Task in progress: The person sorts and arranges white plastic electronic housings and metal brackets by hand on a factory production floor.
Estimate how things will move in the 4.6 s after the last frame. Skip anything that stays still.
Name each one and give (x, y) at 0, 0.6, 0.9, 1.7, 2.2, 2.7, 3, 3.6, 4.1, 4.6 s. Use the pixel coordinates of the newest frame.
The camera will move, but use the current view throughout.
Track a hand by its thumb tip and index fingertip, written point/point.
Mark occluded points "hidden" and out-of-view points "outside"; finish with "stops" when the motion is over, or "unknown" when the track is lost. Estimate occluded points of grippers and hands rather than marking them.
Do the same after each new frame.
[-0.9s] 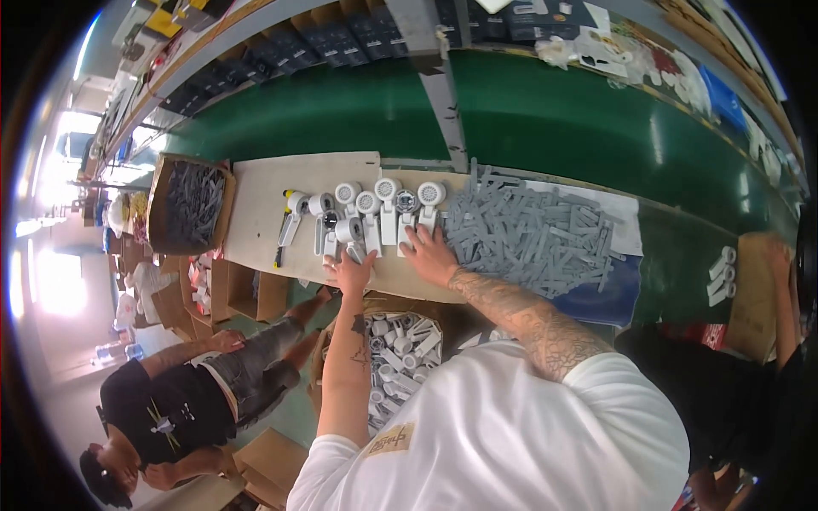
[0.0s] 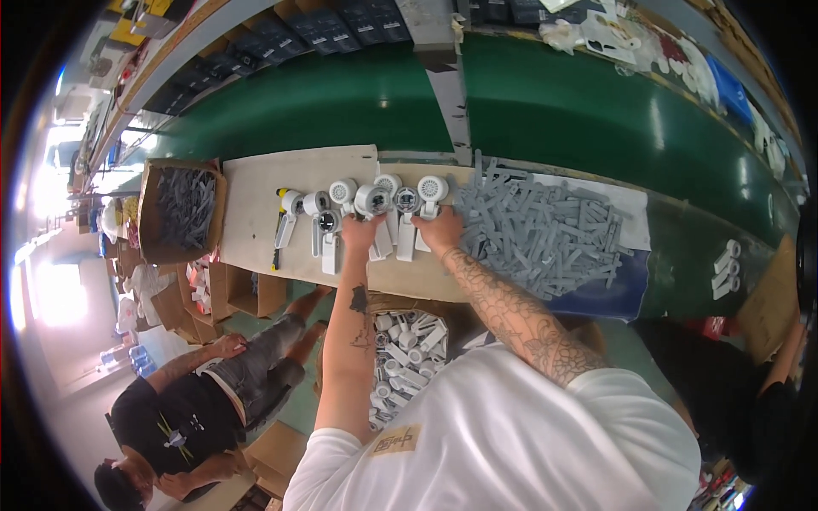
bunch of white plastic housings: (394, 211) (384, 207) (399, 221) (685, 266) (703, 248) stops
left hand: (383, 217)/(357, 215) (366, 225)/(374, 222) (381, 236)/(386, 230) (672, 267)/(665, 252) (695, 256)/(678, 241) (661, 266)/(651, 256) (627, 293)/(619, 287) (568, 301)/(559, 295) (335, 252)/(311, 246) (320, 235)/(300, 212)
right hand: (413, 220)/(442, 208) (381, 228)/(402, 204) (400, 251)/(418, 221) (673, 282)/(680, 276) (701, 268)/(700, 269) (713, 268)/(713, 277) (712, 270)/(712, 278) (709, 264)/(706, 262) (496, 327)/(497, 318) (363, 236)/(373, 219)

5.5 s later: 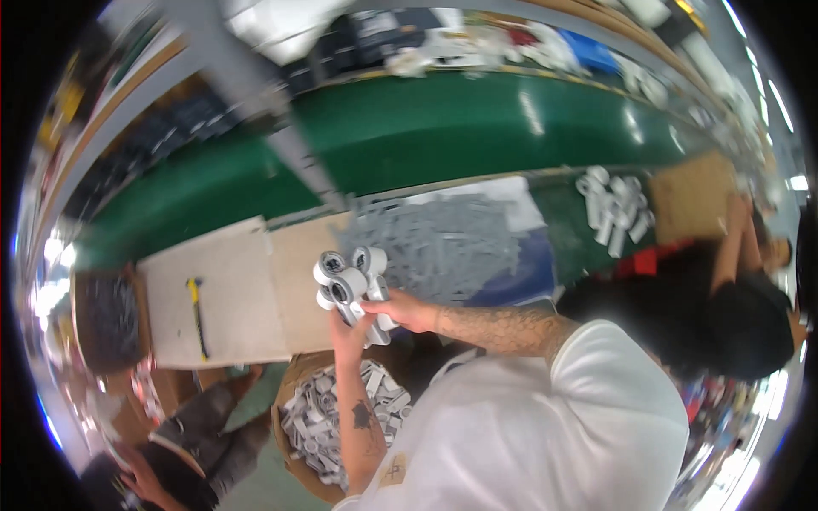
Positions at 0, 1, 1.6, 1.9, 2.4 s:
bunch of white plastic housings: (351, 286) (591, 210) (587, 281) (587, 281) hidden
left hand: (372, 312)/(351, 298) (576, 237)/(562, 212) (416, 379)/(403, 378) (431, 402)/(424, 400) (403, 431)/(400, 440)
right hand: (363, 304)/(357, 301) (589, 218)/(603, 209) (460, 305)/(450, 289) (349, 314)/(329, 300) (345, 349)/(336, 337)

